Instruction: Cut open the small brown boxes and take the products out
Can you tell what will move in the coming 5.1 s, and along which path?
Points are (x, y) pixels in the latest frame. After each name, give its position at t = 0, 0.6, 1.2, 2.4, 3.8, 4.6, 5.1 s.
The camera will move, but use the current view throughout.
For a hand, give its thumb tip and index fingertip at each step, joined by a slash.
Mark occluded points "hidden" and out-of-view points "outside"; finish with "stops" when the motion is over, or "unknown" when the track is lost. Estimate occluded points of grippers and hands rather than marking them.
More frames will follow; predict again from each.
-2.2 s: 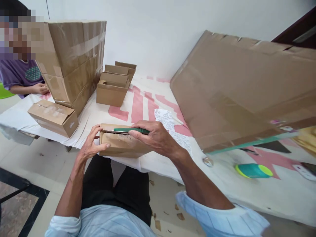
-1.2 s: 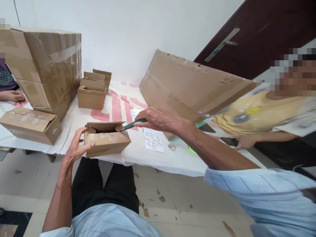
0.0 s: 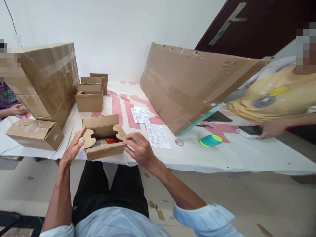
red snack packet: (106, 141) (106, 141) (107, 142) (110, 122) (96, 111) (93, 92) (81, 90)
left hand: (84, 139)/(85, 127) (94, 151)/(85, 126) (95, 153)/(84, 128) (95, 147)/(84, 124) (89, 114)/(85, 115) (85, 104)/(81, 99) (79, 102)/(69, 103)
right hand: (124, 143)/(121, 145) (114, 152)/(110, 148) (118, 141)/(118, 141) (122, 109)/(128, 112) (105, 112)/(109, 114) (110, 96)/(116, 99) unknown

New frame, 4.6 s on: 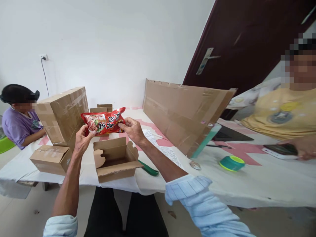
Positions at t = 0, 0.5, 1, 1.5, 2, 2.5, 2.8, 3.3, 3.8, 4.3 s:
small brown cardboard box: (116, 161) (116, 161) (116, 161) (116, 159) (118, 167) (120, 167) (119, 160) (110, 147) (99, 136) (97, 134)
green utility knife: (149, 169) (149, 169) (149, 169) hidden hidden hidden hidden hidden hidden (146, 163)
red snack packet: (104, 122) (89, 122) (84, 120) (74, 119) (99, 134) (100, 134) (101, 134) (116, 117) stops
left hand: (97, 131)/(94, 127) (92, 129)/(85, 130) (88, 129)/(81, 129) (79, 127)/(72, 126) (99, 138)/(94, 136) unknown

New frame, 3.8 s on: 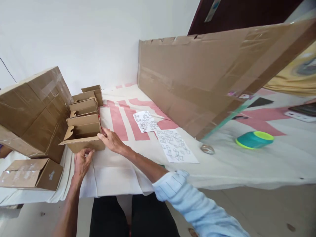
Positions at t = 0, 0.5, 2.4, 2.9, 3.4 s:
small brown cardboard box: (84, 136) (83, 131) hidden (90, 112) (90, 112)
left hand: (93, 151)/(93, 153) (92, 142)/(91, 147) unknown
right hand: (99, 135)/(99, 137) (149, 161)/(146, 157) (152, 163)/(149, 158) (152, 165)/(149, 159) (153, 163)/(153, 159)

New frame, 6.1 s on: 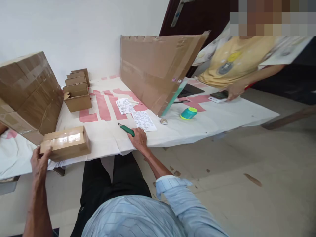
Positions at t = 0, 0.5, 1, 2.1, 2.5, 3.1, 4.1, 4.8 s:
small brown cardboard box: (66, 144) (81, 142) (93, 142) (95, 142) (92, 143) (89, 144) (93, 145) (93, 145)
green utility knife: (127, 130) (125, 132) (121, 135) (83, 166) stops
left hand: (54, 147)/(49, 146) (72, 156)/(64, 140) (83, 159)/(71, 142) (94, 159)/(79, 144) (95, 157)/(82, 144) (97, 156)/(84, 144) (100, 154)/(83, 138) (100, 153)/(84, 138)
right hand: (130, 133)/(131, 132) (130, 135)/(131, 132) (131, 137)/(132, 134) (120, 132)/(120, 130) (99, 134)/(97, 132) (85, 141)/(82, 145) (87, 138)/(86, 139) (86, 139)/(85, 140)

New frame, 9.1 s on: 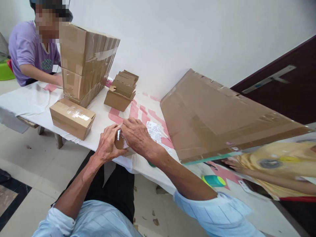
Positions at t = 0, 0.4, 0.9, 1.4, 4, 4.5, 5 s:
small brown cardboard box: (122, 140) (123, 140) (123, 140) (123, 140) hidden hidden (116, 132)
right hand: (125, 133)/(122, 132) (124, 134)/(122, 132) (124, 134)/(121, 133) (124, 130)/(123, 134) (175, 163)/(174, 163) (181, 164)/(176, 162) (168, 152)/(164, 151)

